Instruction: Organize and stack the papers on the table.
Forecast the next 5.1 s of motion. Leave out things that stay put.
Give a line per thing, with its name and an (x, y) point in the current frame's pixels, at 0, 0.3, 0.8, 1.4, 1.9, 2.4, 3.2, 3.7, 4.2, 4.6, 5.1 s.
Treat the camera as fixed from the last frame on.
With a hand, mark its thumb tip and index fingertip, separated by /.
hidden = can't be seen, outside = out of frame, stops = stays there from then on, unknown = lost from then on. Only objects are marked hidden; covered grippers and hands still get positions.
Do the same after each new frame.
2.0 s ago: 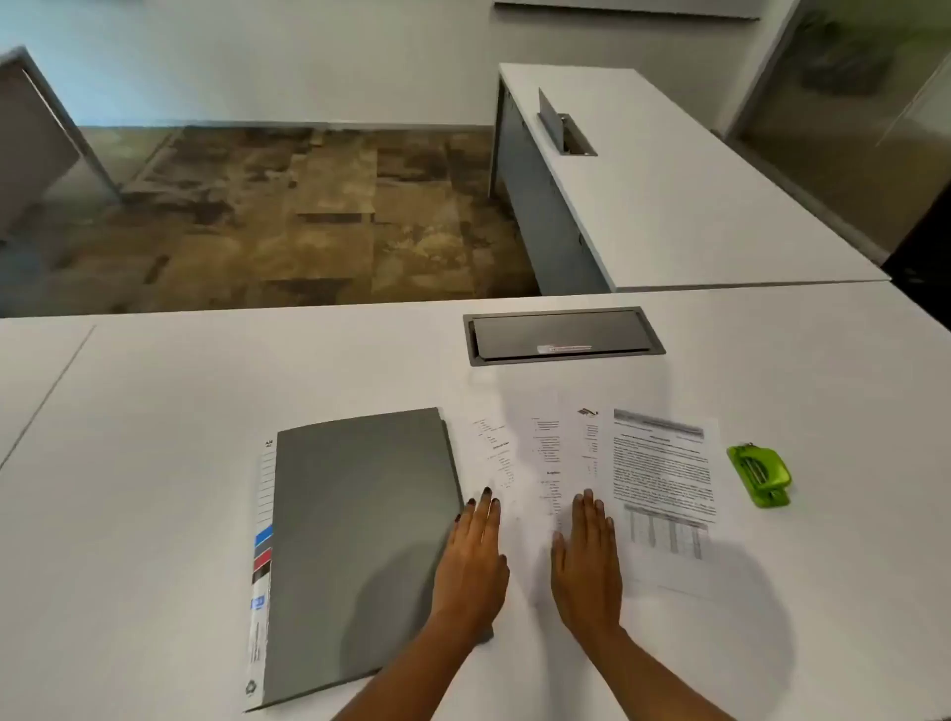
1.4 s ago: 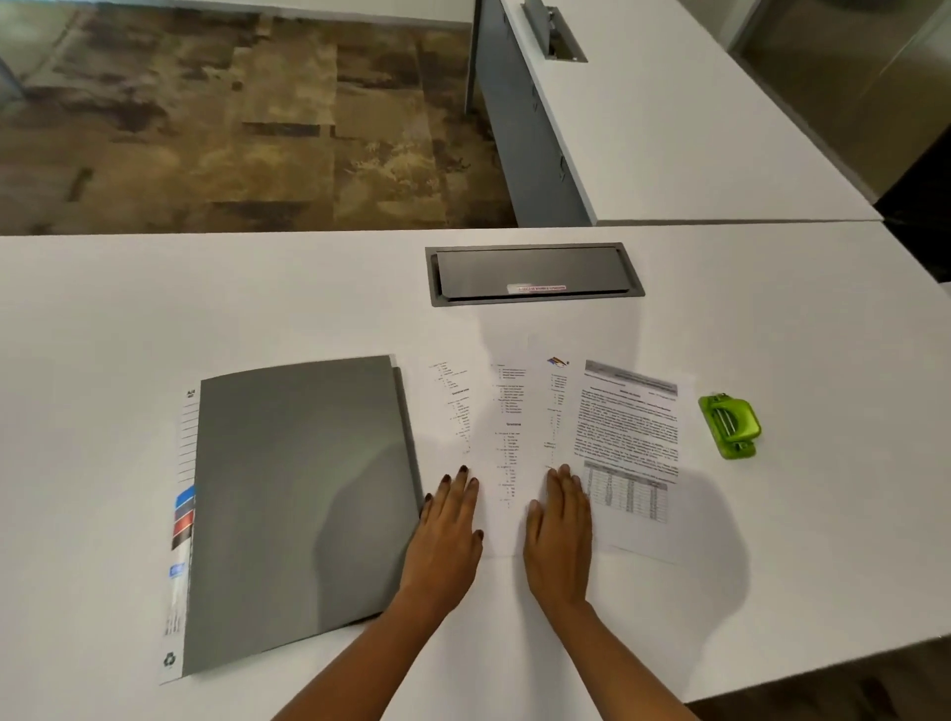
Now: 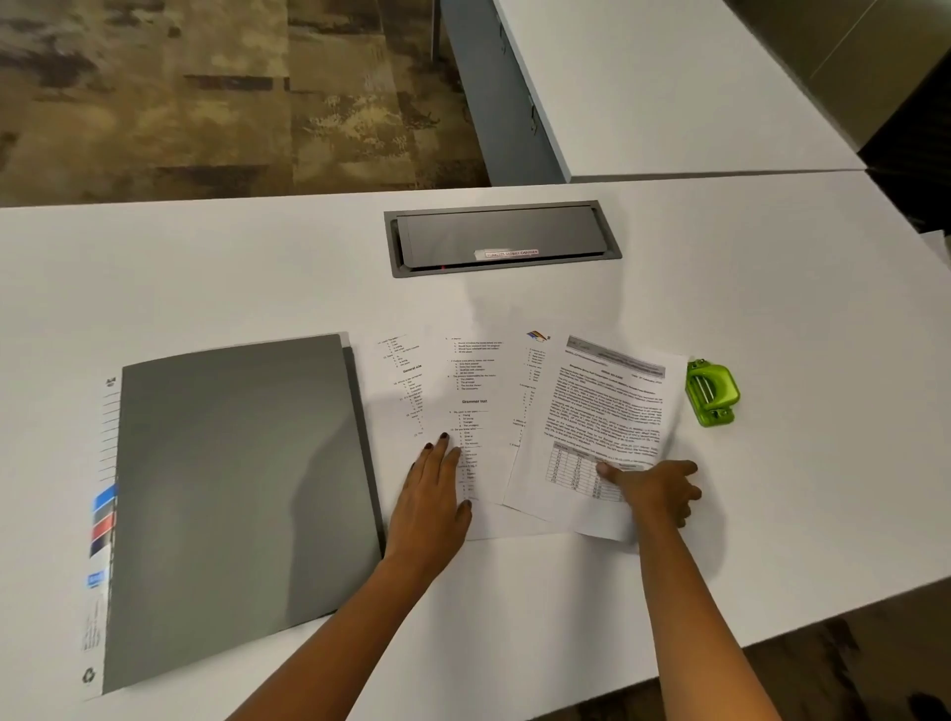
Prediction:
printed sheet with grey header and data table: (600, 430) (605, 432) (554, 403) (471, 428) (452, 431) (438, 435) (401, 438) hidden hidden hidden hidden
printed sheet with colourful logo: (528, 419) (528, 419) (528, 419) (528, 419) (528, 419) (586, 430) (530, 369) (436, 428) (408, 431) (395, 429) (387, 428)
printed sheet with question lists: (483, 421) (483, 421) (483, 421) (483, 421) (483, 421) (483, 421) (483, 421) (483, 421) (483, 421) (534, 431) (578, 395)
left hand: (473, 490)/(454, 434) (478, 487)/(452, 435) (451, 413)/(459, 408) (418, 446)/(414, 421) (405, 445)/(397, 424) (392, 449)/(383, 432) (368, 438)/(373, 424) (359, 425)/(380, 417) (353, 437)/(354, 420) (344, 436)/(344, 415) (332, 436)/(332, 417)
right hand: (596, 468)/(670, 475) (611, 463)/(652, 466) (604, 463)/(617, 444) (593, 465)/(588, 458) (581, 485)/(651, 489) (593, 480)/(636, 482) (622, 428)/(636, 430) (538, 467)/(548, 465) (559, 488)/(605, 483) (562, 485)/(604, 491) (668, 439)/(674, 438)

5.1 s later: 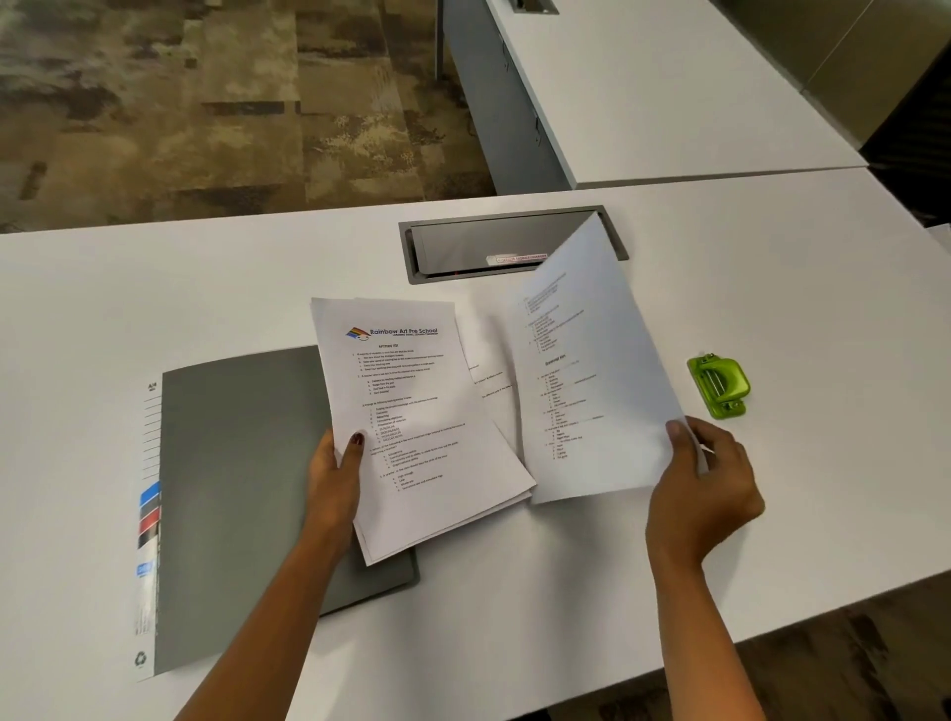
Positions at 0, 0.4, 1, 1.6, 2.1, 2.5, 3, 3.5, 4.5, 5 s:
printed sheet with question lists: (594, 375) (545, 349) (447, 411) (440, 406) (421, 421) (411, 424) (405, 437) hidden hidden hidden
printed sheet with short list and long lines: (490, 394) (490, 394) (490, 394) (490, 394) (490, 394) (525, 392) (594, 323) (436, 428) (467, 425) (488, 420)
left hand: (359, 432)/(358, 415) (366, 433)/(369, 419) (366, 423)/(381, 409) (369, 416)/(368, 398) (367, 427)/(360, 404) (356, 431)/(347, 405) (353, 439)/(343, 416) (342, 434)/(347, 421) (364, 413)/(379, 404) (374, 394)/(379, 386)
right hand: (680, 425)/(687, 424) (647, 420)/(656, 418) (550, 449)/(559, 440) (529, 462)/(542, 447) (555, 465)/(598, 448) (563, 461)/(582, 455) (658, 417)/(679, 425) (512, 492)/(530, 489) (544, 443)/(560, 420) (589, 416)/(602, 391)

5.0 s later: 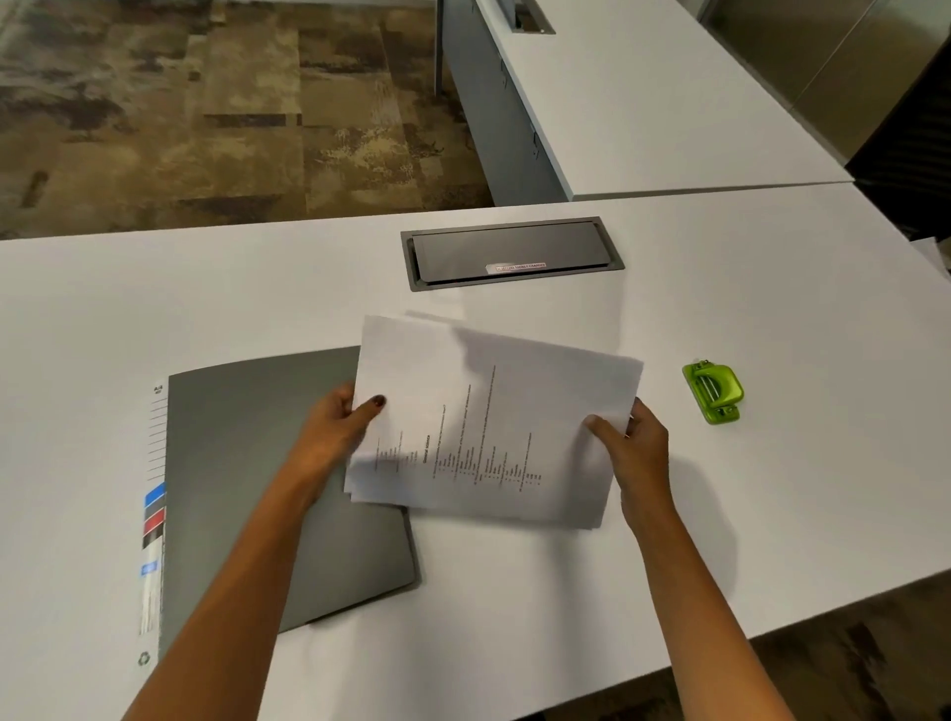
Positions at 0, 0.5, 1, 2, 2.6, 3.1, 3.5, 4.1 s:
printed sheet with short list and long lines: (490, 422) (513, 394) (521, 402) (526, 396) (495, 383) (531, 373) (528, 381) (533, 381)
left hand: (379, 397)/(383, 390) (418, 386)/(407, 363) (428, 376)/(410, 358) (429, 377)/(423, 352) (446, 398)/(434, 376) (468, 364)/(459, 345) (471, 389)/(458, 366) (468, 396)/(459, 373)
right hand: (587, 418)/(600, 394) (602, 426)/(643, 400) (618, 422)/(648, 403) (619, 430)/(629, 417) (554, 478)/(562, 457) (582, 405)/(599, 376) (582, 421)/(591, 407) (584, 421)/(602, 405)

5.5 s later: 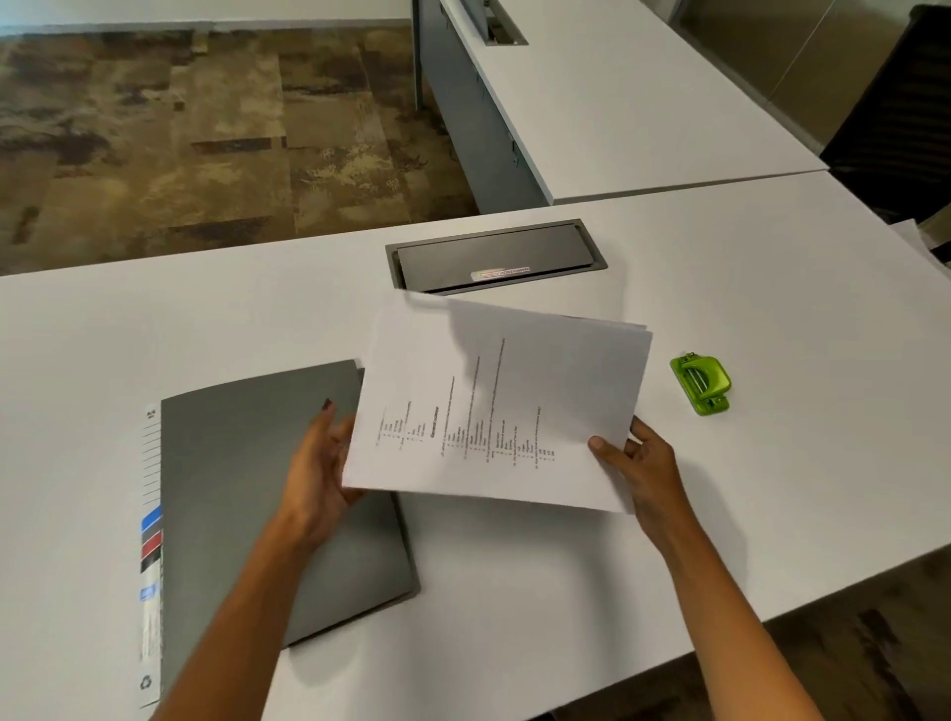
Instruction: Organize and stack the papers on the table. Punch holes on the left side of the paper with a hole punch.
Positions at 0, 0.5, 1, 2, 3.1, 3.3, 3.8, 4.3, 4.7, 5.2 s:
printed sheet with short list and long lines: (499, 403) (482, 422) (481, 378) (483, 355) (469, 345) (470, 351) (473, 357) (475, 358) (478, 359) (484, 359)
green hole punch: (701, 384) (701, 384) (700, 374) (681, 408) (545, 443) (546, 441) (552, 437) (551, 430) stops
left hand: (338, 406)/(385, 409) (406, 442)/(409, 435) (422, 411)/(422, 400) (434, 389)/(429, 377) (421, 395)/(415, 377) (421, 400)/(413, 381) (433, 410)/(422, 390) (424, 410)/(420, 389) (429, 411)/(423, 391) (432, 411)/(427, 388)
right hand: (589, 442)/(598, 408) (587, 422)/(592, 400) (709, 389)/(725, 365) (677, 395)/(696, 399) (557, 444)/(553, 427) (555, 442)/(553, 426) (561, 438)/(558, 418) (560, 431)/(561, 412) (563, 429)/(561, 409) (570, 430)/(565, 411)

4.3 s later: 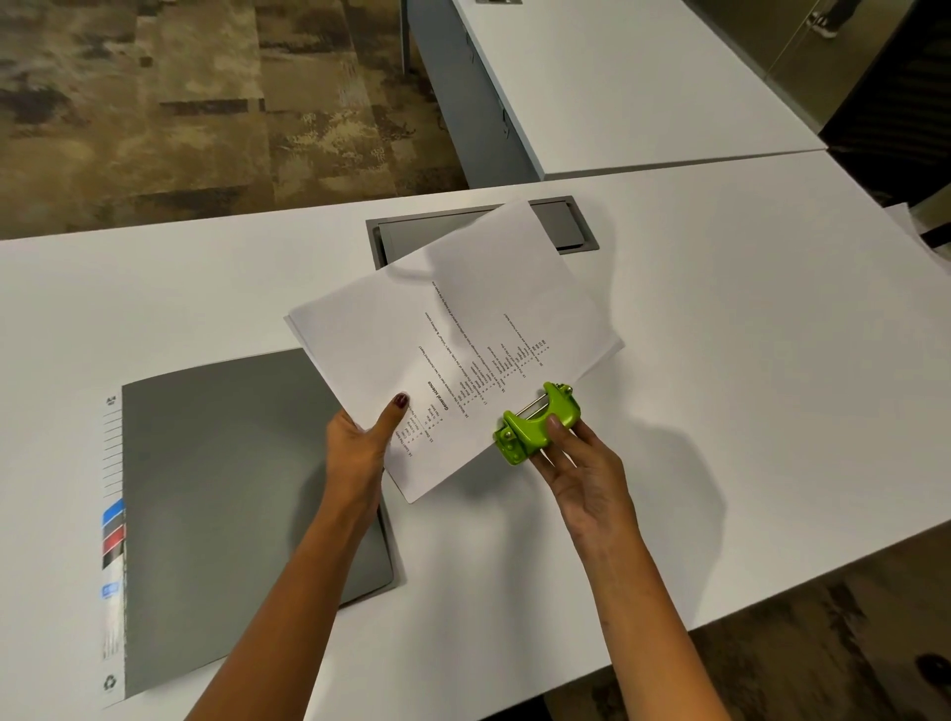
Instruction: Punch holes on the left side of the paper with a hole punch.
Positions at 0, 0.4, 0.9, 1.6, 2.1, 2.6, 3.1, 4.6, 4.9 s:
printed sheet with short list and long lines: (458, 345) (461, 347) (468, 349) (473, 352) (474, 355) (466, 354) (436, 353) (423, 355) (461, 386)
green hole punch: (536, 422) (539, 423) (540, 423) (544, 427) (545, 429) (545, 433) (605, 434) (635, 398) (635, 398)
left hand: (403, 400)/(399, 378) (408, 401)/(402, 380) (412, 401)/(406, 377) (412, 406)/(407, 385) (416, 411)/(411, 393) (411, 408)/(405, 389) (389, 412)/(380, 388) (381, 409)/(373, 393) (402, 409)/(392, 394)
right hand: (546, 423)/(547, 402) (549, 421)/(548, 399) (556, 423)/(551, 401) (549, 435)/(553, 409) (546, 447)/(550, 416) (556, 428)/(548, 412) (615, 430)/(622, 404) (629, 355)/(630, 328) (548, 313)/(553, 265)

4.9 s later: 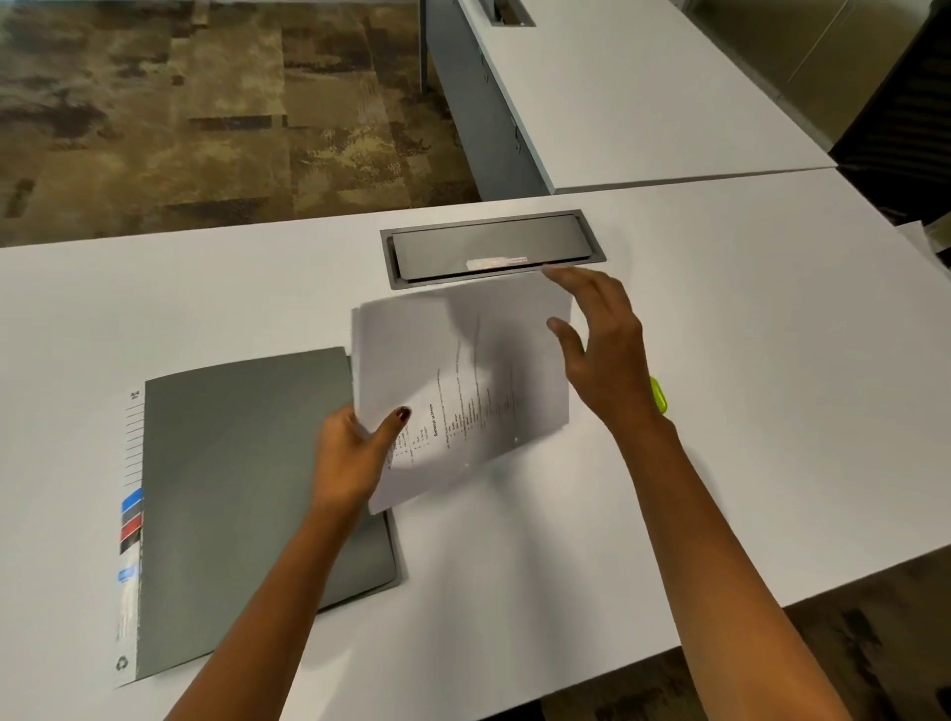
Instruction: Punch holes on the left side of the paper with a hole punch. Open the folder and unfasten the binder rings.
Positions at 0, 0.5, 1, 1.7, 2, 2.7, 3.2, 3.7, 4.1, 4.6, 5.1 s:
printed sheet with short list and long lines: (462, 384) (465, 388) (498, 380) (491, 440) (493, 451) stops
grey ring binder folder: (254, 501) (254, 501) (254, 501) (254, 501) (254, 501) (254, 501) (254, 501) (228, 506) (199, 503) (139, 524) (59, 551)
left hand: (405, 407)/(396, 392) (388, 378)/(397, 358) (389, 388)/(380, 354) (421, 438)/(414, 434) (425, 444)/(416, 442) (407, 444)/(402, 435) (350, 513)/(336, 471) (297, 638)/(243, 531) (253, 603)/(202, 534) (9, 646)/(21, 589) outside
right hand: (549, 316)/(554, 269) (527, 331)/(523, 326) (585, 359)/(587, 355) (556, 399)/(556, 397) (554, 412)/(553, 411) (540, 425)/(552, 405) (409, 484)/(412, 457) (374, 497)/(368, 484) (321, 492)/(305, 483) (256, 575)/(222, 505) (258, 553)/(131, 541)

